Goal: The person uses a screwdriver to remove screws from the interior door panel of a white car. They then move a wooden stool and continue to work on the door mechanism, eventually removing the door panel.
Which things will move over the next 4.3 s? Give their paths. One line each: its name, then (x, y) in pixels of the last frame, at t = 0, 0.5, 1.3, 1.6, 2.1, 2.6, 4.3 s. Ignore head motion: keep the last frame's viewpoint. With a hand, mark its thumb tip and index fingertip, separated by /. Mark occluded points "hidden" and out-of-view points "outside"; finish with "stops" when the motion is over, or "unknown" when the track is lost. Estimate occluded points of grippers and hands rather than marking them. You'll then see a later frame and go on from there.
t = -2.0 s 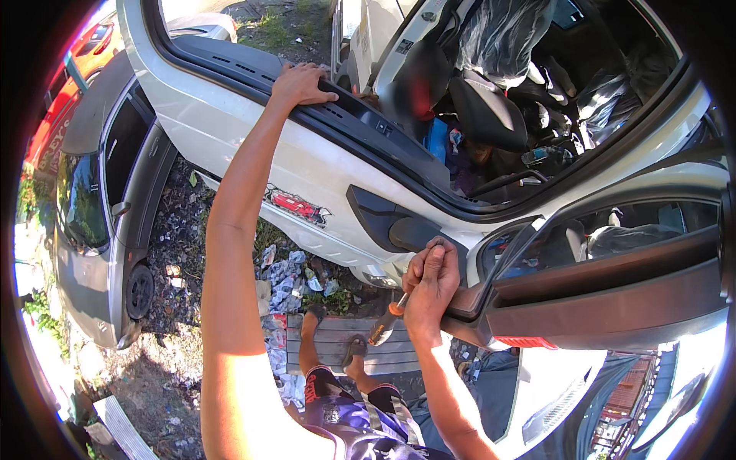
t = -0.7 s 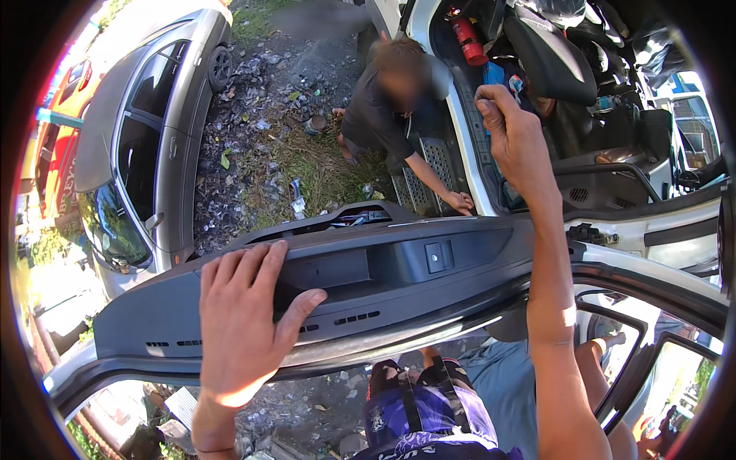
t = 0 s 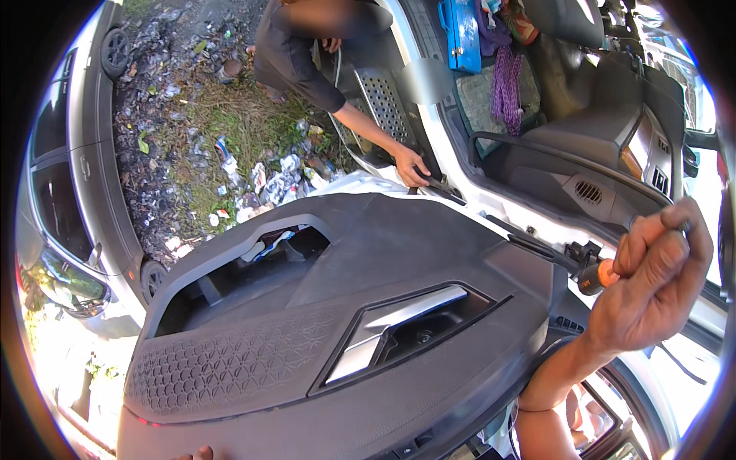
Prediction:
white truck door with dark inner panel: (328, 322) (336, 324) (338, 327) (337, 324) (344, 320) (343, 321) (256, 389)
black and orange screwdriver: (597, 277) (590, 267) (583, 271) (578, 275) (601, 291) (603, 298) hidden
small dark screw: (684, 228) (687, 253) (681, 252) (673, 261) hidden hidden hidden
left hand: outside/(201, 453) outside/(193, 451) outside/(196, 454) outside/(196, 452) outside/(200, 449) outside/(199, 448) outside/(156, 447)
right hand: (677, 243)/(668, 196) (685, 266)/(661, 228) (682, 265)/(652, 231) (654, 269)/(643, 219) (477, 218)/(484, 214) (487, 209)/(493, 209) outside

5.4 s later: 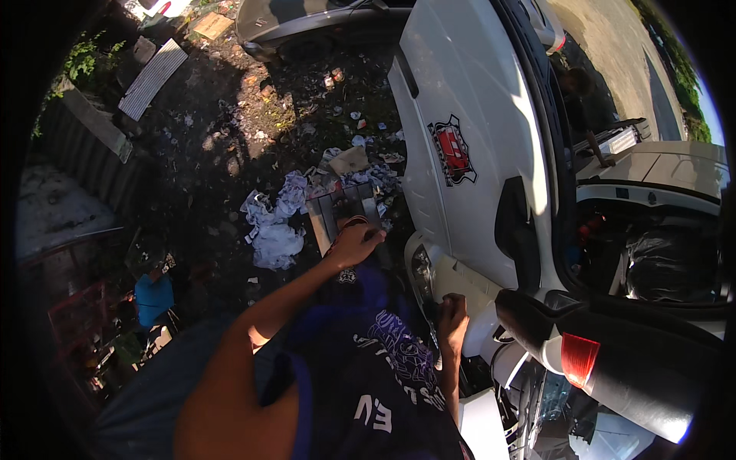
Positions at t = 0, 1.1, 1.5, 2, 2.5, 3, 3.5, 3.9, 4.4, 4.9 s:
black and orange screwdriver: hidden hidden hidden hidden hidden hidden hidden (427, 79) (452, 142) (475, 207)
left hand: (383, 234)/(380, 234) (296, 223)/(300, 226) (314, 230)/(319, 232) (317, 233)/(321, 237) (266, 177)/(268, 181) (277, 53)/(279, 56) (359, 49)/(358, 51) (434, 85)/(430, 86) (459, 153)/(455, 152) (486, 215)/(480, 218)
right hand: (450, 300)/(449, 298) (344, 105)/(345, 106) (283, 108)/(284, 107) (301, 57)/(305, 56) (283, 99)/(283, 99) (346, 72)/(347, 74) (385, 87)/(384, 88) (444, 93)/(444, 91) (450, 147)/(448, 151) (472, 200)/(467, 206)

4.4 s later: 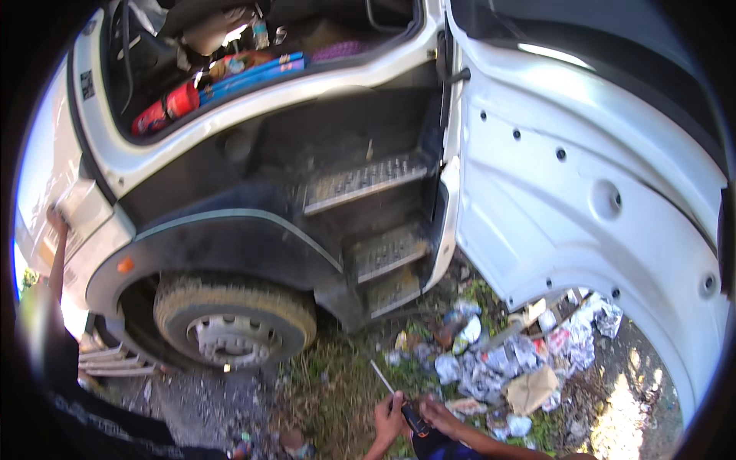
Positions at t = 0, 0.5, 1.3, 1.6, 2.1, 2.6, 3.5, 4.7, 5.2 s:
black and orange screwdriver: (411, 415) (431, 168) (436, 1) (446, 8) (436, 40) (470, 86) (452, 79) (450, 73) (448, 72)
small dark screw: hidden hidden hidden hidden hidden hidden (427, 67) (405, 57) (410, 58)
left hand: (402, 383)/(407, 391) (414, 136)/(421, 147) outside outside unknown
right hand: (419, 403)/(415, 397) (440, 182)/(445, 182) (426, 4)/(451, 1) (436, 9)/(461, 7) (425, 40)/(452, 34) (462, 98)/(483, 82) (457, 88)/(472, 82) (449, 76)/(460, 73) (438, 75)/(455, 72)

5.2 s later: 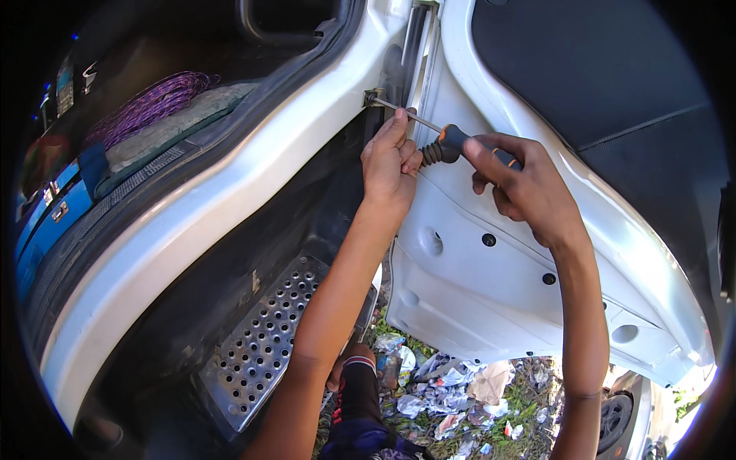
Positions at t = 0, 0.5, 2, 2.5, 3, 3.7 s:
white truck door with dark inner panel: (581, 167) (581, 167) (581, 167) (577, 214) (560, 189) (546, 170)
black and orange screwdriver: (457, 140) (457, 136) (449, 154) (422, 170) (423, 177) (435, 171)
small dark screw: (371, 99) (371, 100) (372, 99) (388, 100) stops
left hand: (398, 109)/(413, 114) (399, 107)/(413, 109) (395, 110)/(412, 114) (379, 113)/(397, 120) (377, 118)/(393, 124) (383, 113)/(400, 119)
right hand: (465, 165)/(477, 147) (475, 161)/(472, 131) (457, 185)/(462, 152) unknown

